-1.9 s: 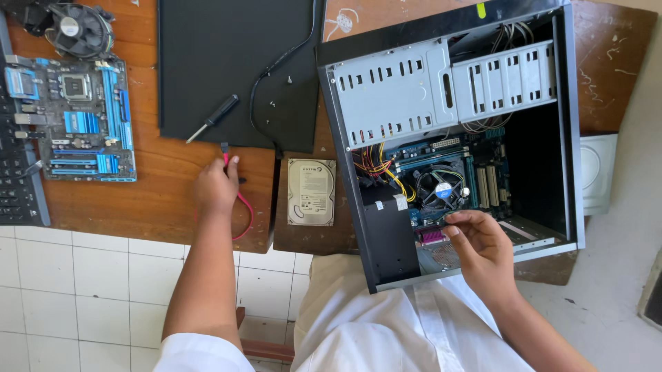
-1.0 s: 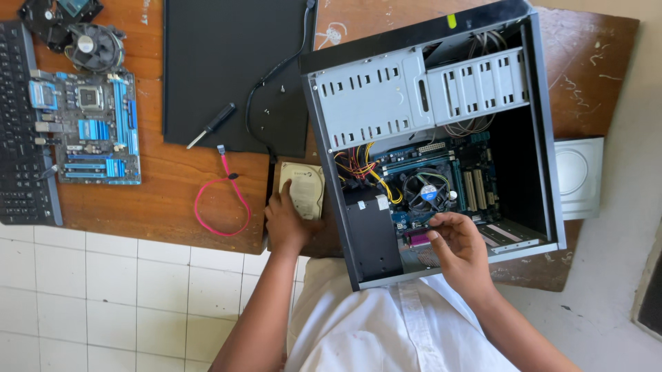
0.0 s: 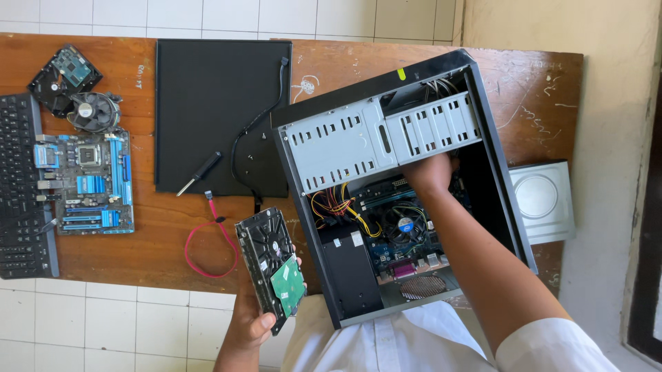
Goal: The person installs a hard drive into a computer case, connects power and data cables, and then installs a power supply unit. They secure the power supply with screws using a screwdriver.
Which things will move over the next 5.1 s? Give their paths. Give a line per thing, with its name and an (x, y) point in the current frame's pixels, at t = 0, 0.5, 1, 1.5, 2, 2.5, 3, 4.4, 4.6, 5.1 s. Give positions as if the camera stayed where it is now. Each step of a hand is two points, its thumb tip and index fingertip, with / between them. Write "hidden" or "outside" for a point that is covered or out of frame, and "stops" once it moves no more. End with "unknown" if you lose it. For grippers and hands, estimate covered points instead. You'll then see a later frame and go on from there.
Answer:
silver hard drive with green circuit board: (271, 266) (271, 266) (266, 268) (304, 268) (388, 253) (433, 256) (432, 263) (397, 264) (415, 249) (429, 245)
left hand: (271, 315)/(262, 246) (269, 317)/(272, 255) (269, 319)/(265, 255) (309, 332)/(293, 248) (421, 335)/(363, 234) (405, 277)/(390, 227) (416, 273)/(412, 250) (386, 280)/(372, 184) (399, 255)/(398, 230) (418, 267)/(414, 215)
right hand: (450, 172)/(421, 154) (437, 170)/(424, 150) (433, 155)/(434, 141) (408, 203)/(430, 169) (396, 305)/(409, 269) (463, 303)/(451, 269) (462, 302)/(448, 274) (441, 347)/(450, 335) (447, 330)/(459, 303) (450, 331)/(475, 267)

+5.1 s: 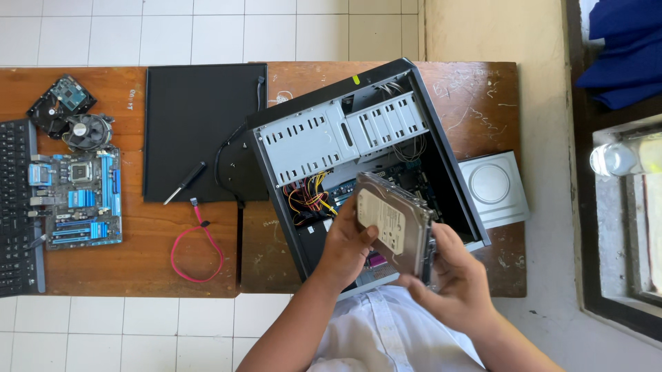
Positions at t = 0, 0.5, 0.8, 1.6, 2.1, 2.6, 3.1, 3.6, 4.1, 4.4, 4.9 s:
silver hard drive with green circuit board: (394, 226) (418, 245) (388, 218) (392, 190) (387, 184) (384, 185) (382, 188) (383, 182) (396, 175) (388, 177) (375, 169)
left hand: (374, 230)/(373, 193) (429, 287)/(404, 295) (360, 238)/(332, 213) (344, 232)/(337, 212) (342, 229)/(347, 222) (379, 186)/(354, 191) (388, 177)/(371, 175) (392, 173)/(369, 163) (394, 211)/(377, 180) (388, 207)/(375, 187) (371, 168)/(379, 175)
right hand: (404, 281)/(421, 225) (422, 198)/(376, 198) (422, 229)/(416, 208) (396, 213)/(402, 187) (390, 197)/(395, 173) (383, 201)/(394, 176) (388, 216)/(391, 180) (387, 212)/(395, 173) (410, 195)/(401, 164) (397, 197)/(396, 165) (369, 180)/(381, 158)

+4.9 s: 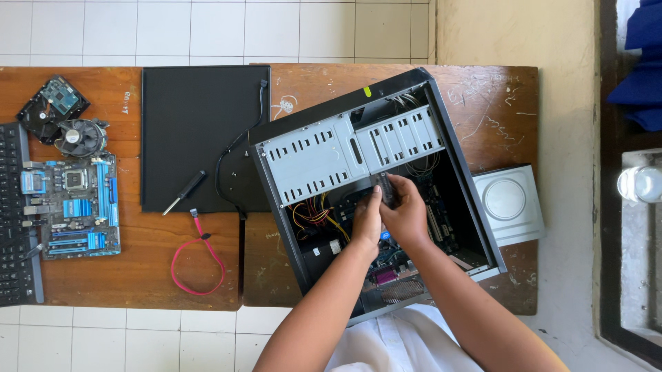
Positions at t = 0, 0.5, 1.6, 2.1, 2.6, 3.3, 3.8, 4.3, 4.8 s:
bundle of multicolored power cables: (316, 214) (316, 214) (316, 214) (316, 214) (334, 226) (330, 217) (336, 218) (346, 219) (359, 218)
left hand: (381, 189)/(389, 194) (374, 187)/(367, 183) (362, 262)/(363, 247) (340, 265)/(344, 257) (326, 276)/(330, 271) (327, 274)/(333, 268) (331, 267)/(333, 258) (348, 230)/(322, 196) (352, 248)/(361, 208)
right hand: (379, 200)/(392, 176) (392, 199)/(389, 179) (375, 190)/(385, 180) (359, 242)/(364, 228) (327, 170)/(318, 162) (321, 199)/(334, 199) (340, 217)/(342, 211) (347, 230)/(346, 220) (351, 248)/(345, 231)

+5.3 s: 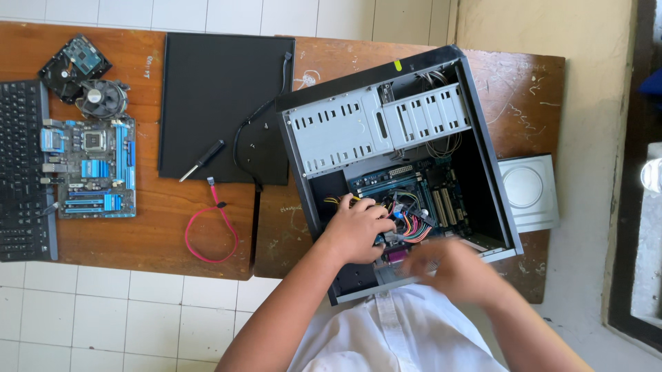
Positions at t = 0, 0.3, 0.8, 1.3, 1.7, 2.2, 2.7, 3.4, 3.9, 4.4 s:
bundle of multicolored power cables: (398, 219) (394, 224) (390, 221) (384, 219) (360, 216) (363, 210) (366, 210) (398, 223) stops
left hand: (382, 247)/(390, 233) (386, 246)/(389, 226) (394, 235)/(388, 216) (379, 227)/(384, 209) (338, 231)/(349, 221) (209, 205)/(210, 203) (225, 206)/(222, 198) (414, 225)/(407, 219) (409, 239)/(403, 225) (409, 237)/(402, 224)
right hand: (404, 272)/(400, 264) (399, 242)/(392, 217) (397, 235)/(393, 220) (384, 234)/(389, 208) (381, 226)/(384, 213) (382, 225)/(386, 213) (386, 225)/(388, 213) (398, 244)/(399, 241) (518, 195)/(562, 173) (495, 206)/(546, 170)

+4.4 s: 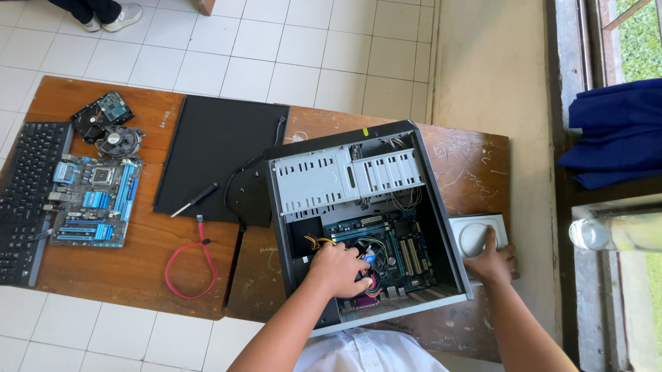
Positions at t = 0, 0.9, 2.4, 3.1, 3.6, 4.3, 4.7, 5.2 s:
silver optical DVD drive: (480, 244) (547, 273) (382, 291) (370, 316) (358, 313) (370, 306) (374, 296) (407, 287)
bundle of multicolored power cables: (364, 269) (364, 271) (360, 266) (318, 244) (314, 244) (314, 243) (316, 244) (344, 253)
left hand: (368, 280)/(365, 268) (371, 279)/(366, 261) (371, 274)/(363, 260) (365, 280)/(357, 268) (363, 286)/(373, 258) (353, 281)/(350, 271) (353, 278)/(350, 274) (360, 270)/(368, 234)
right hand: (451, 258)/(494, 229) (572, 300)/(543, 252) outside/(412, 268) outside/(399, 284) outside/(378, 274) (374, 359)/(385, 287) (372, 337)/(385, 297) (419, 305)/(431, 281)

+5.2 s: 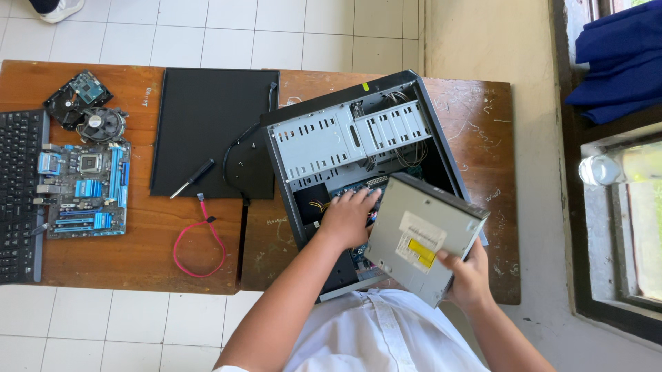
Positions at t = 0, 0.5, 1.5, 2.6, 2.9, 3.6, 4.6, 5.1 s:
open black computer case: (372, 184) (372, 184) (363, 187) (371, 201) (383, 208) (408, 220) (412, 224) (412, 224)
silver optical DVD drive: (424, 238) (426, 229) (436, 234) (478, 186) (491, 175) (505, 176) (294, 317) (289, 362)
bundle of multicolored power cables: (357, 212) (371, 197) (397, 233) stops
left hand: (374, 228)/(378, 192) (371, 206)/(364, 177) (278, 124)/(268, 115) (268, 187)/(255, 187) (287, 224)/(275, 232) (322, 280)/(303, 288) (264, 347)/(288, 287) outside/(249, 349)
right hand: (439, 252)/(448, 230) (447, 241)/(453, 220) (457, 253)/(452, 226) (485, 201)/(509, 189) (508, 189)/(519, 165) (531, 186)/(529, 155) (314, 344)/(298, 298) outside/(303, 316)

